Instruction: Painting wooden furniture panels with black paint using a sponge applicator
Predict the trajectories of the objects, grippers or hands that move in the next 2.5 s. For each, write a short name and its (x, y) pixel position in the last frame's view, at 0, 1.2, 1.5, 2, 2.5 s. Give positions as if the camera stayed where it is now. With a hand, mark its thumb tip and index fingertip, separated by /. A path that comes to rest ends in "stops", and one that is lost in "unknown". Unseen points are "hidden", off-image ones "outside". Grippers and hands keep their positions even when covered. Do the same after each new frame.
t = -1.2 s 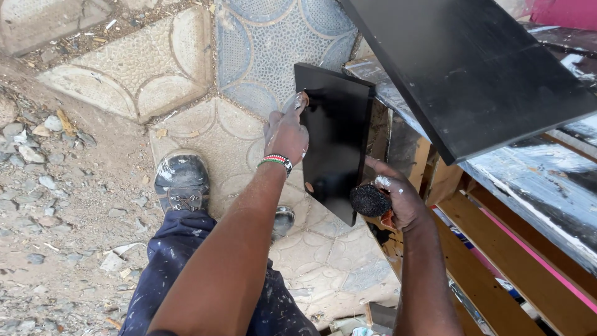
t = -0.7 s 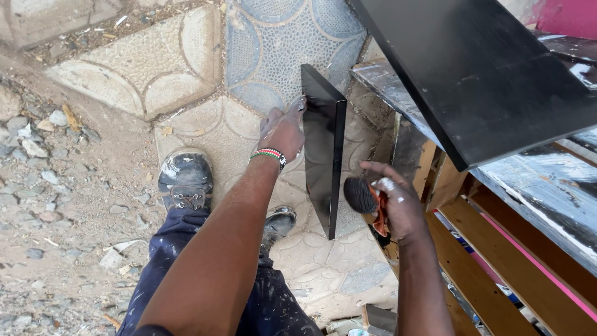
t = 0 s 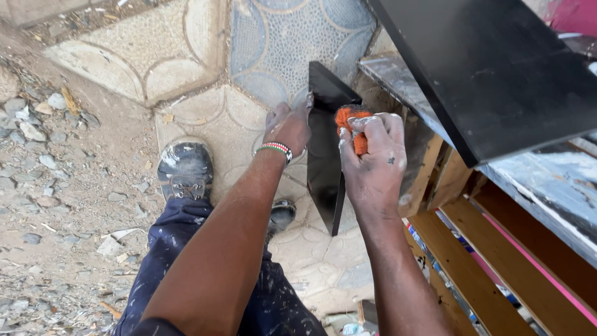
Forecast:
small black wooden panel: (328, 147) (326, 153) (324, 151) (327, 150) (353, 150)
orange sponge applicator with black paint: (353, 124) (339, 218) (331, 243) (342, 262) (381, 226)
left hand: (302, 128)/(306, 118) (308, 135)/(307, 121) (297, 138)/(309, 106) (308, 139)/(312, 103) (313, 137)/(320, 111)
right hand: (347, 134)/(354, 128) (336, 221)/(343, 226) (329, 246)/(335, 251) (345, 267)/(345, 263) (389, 216)/(378, 187)

